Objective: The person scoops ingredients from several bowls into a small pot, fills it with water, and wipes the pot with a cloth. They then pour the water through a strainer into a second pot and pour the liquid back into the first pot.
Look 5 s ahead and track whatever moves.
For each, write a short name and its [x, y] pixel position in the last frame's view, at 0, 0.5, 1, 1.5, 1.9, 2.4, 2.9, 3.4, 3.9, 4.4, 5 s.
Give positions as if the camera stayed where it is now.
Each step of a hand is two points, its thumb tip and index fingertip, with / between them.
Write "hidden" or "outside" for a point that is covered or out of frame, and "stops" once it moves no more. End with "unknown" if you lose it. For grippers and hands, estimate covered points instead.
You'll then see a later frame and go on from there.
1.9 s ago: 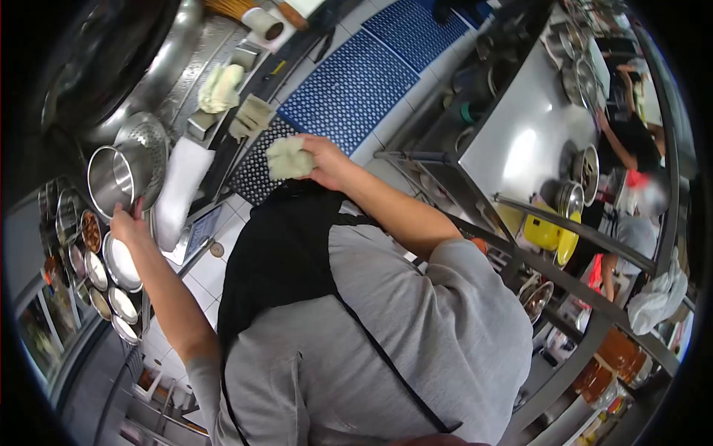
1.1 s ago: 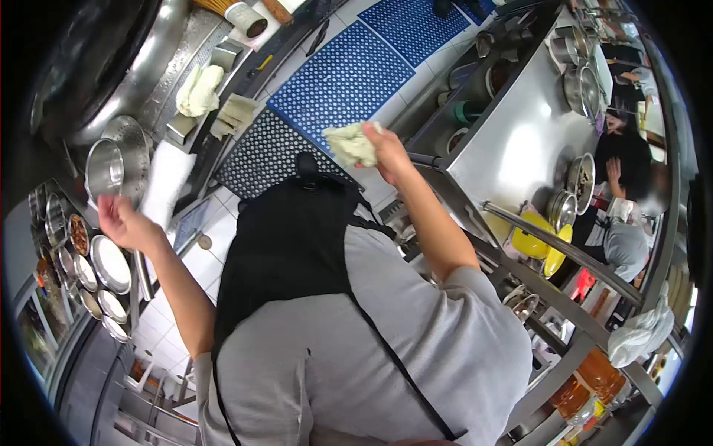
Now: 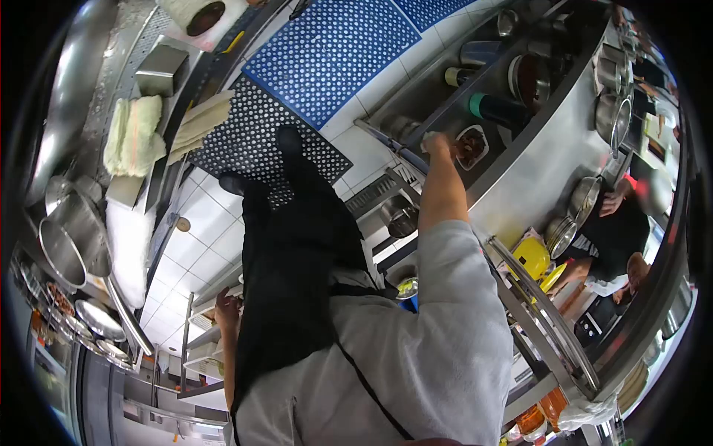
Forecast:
left hand: [231, 298]/[224, 286] [221, 280]/[215, 269] [222, 284]/[216, 275] [213, 285]/[219, 284] [216, 299]/[216, 294] [184, 397]/[174, 394] unknown
right hand: [425, 142]/[429, 141] [414, 135]/[419, 133] [259, 138]/[259, 131] [237, 174]/[244, 166] [150, 314]/[148, 297] outside unknown

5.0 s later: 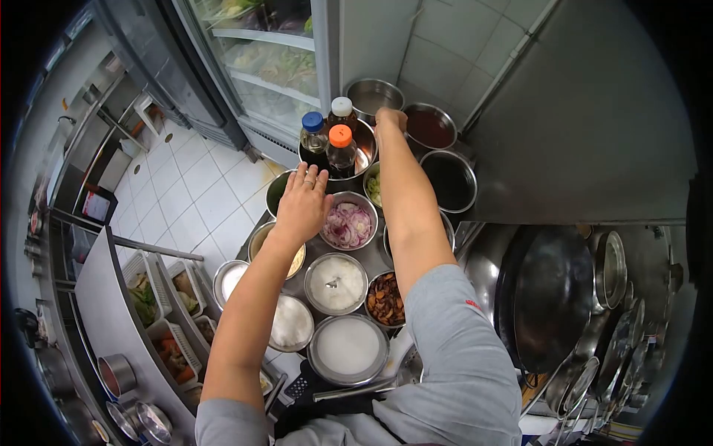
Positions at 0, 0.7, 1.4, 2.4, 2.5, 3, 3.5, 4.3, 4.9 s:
deep steel pot: [373, 100] [385, 81] [441, 264] outside outside [408, 437] [415, 437] [409, 406] [411, 414]
fine mesh strainer: [580, 386] [580, 386] [580, 386] [580, 386] [580, 386] [580, 386] [580, 386] outside outside
left hand: [328, 196]/[323, 170] [328, 198]/[322, 169] [361, 278]/[360, 258] outside outside outside outside [379, 412]/[366, 417] [376, 414]/[366, 420]
right hand: [385, 116]/[386, 117] [399, 98]/[398, 101] [481, 272]/[476, 278] outside outside [507, 428]/[501, 422] [513, 423]/[510, 421] outside outside

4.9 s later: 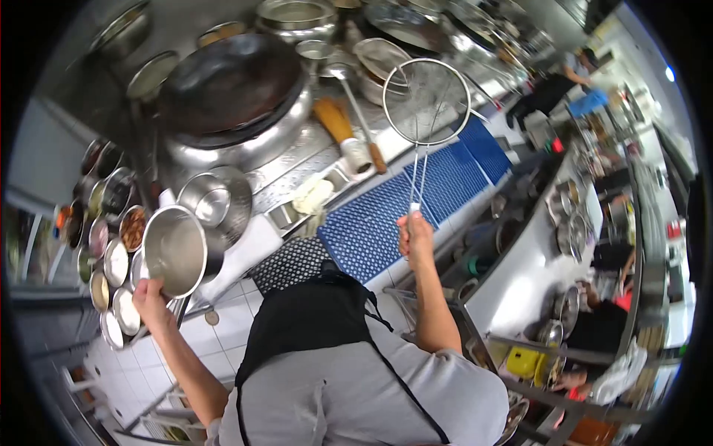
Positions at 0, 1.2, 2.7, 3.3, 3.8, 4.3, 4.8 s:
deep steel pot: [180, 251] [174, 250] [147, 202] stops
fine mesh strainer: [427, 101] [293, 11] [173, 230] stops
left hand: [156, 278]/[155, 288] [154, 282]/[157, 291] [122, 198]/[120, 202] [120, 194]/[117, 196] [121, 193]/[118, 192] [122, 189]/[119, 189] [123, 187]/[119, 187]
right hand: [417, 210]/[400, 221] [337, 94]/[330, 83] [244, 300]/[236, 294] stops

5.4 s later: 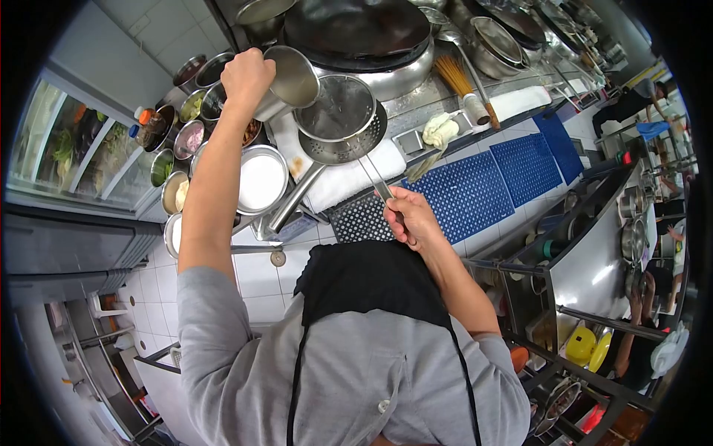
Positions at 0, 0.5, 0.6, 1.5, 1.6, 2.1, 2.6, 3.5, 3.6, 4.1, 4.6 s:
deep steel pot: [286, 80] [292, 77] [293, 77] [296, 76] [296, 75] [297, 76] [299, 72] [308, 71] [309, 71] [313, 68] [317, 68]
left hand: [265, 62]/[255, 65] [271, 57]/[260, 58] [272, 56]/[262, 57] [279, 55]/[269, 53] [280, 55]/[270, 53] [282, 56]/[274, 54] [285, 53]/[277, 50] [295, 54]/[289, 48] [296, 54]/[291, 47] [303, 52]/[298, 43] [305, 53]/[302, 44]

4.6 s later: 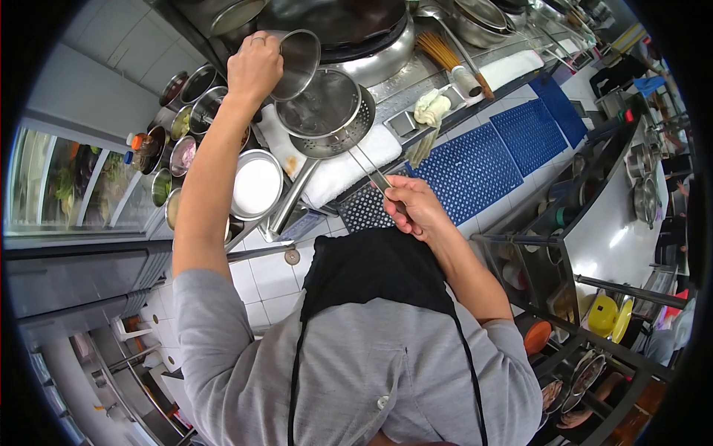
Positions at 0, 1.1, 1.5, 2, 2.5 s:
deep steel pot: [290, 66] [279, 67] [228, 115] [206, 145] [212, 142]
left hand: [276, 53]/[271, 45] [256, 70]/[253, 73] [199, 139]/[199, 148] [184, 177]/[183, 179] [187, 172]/[187, 177]

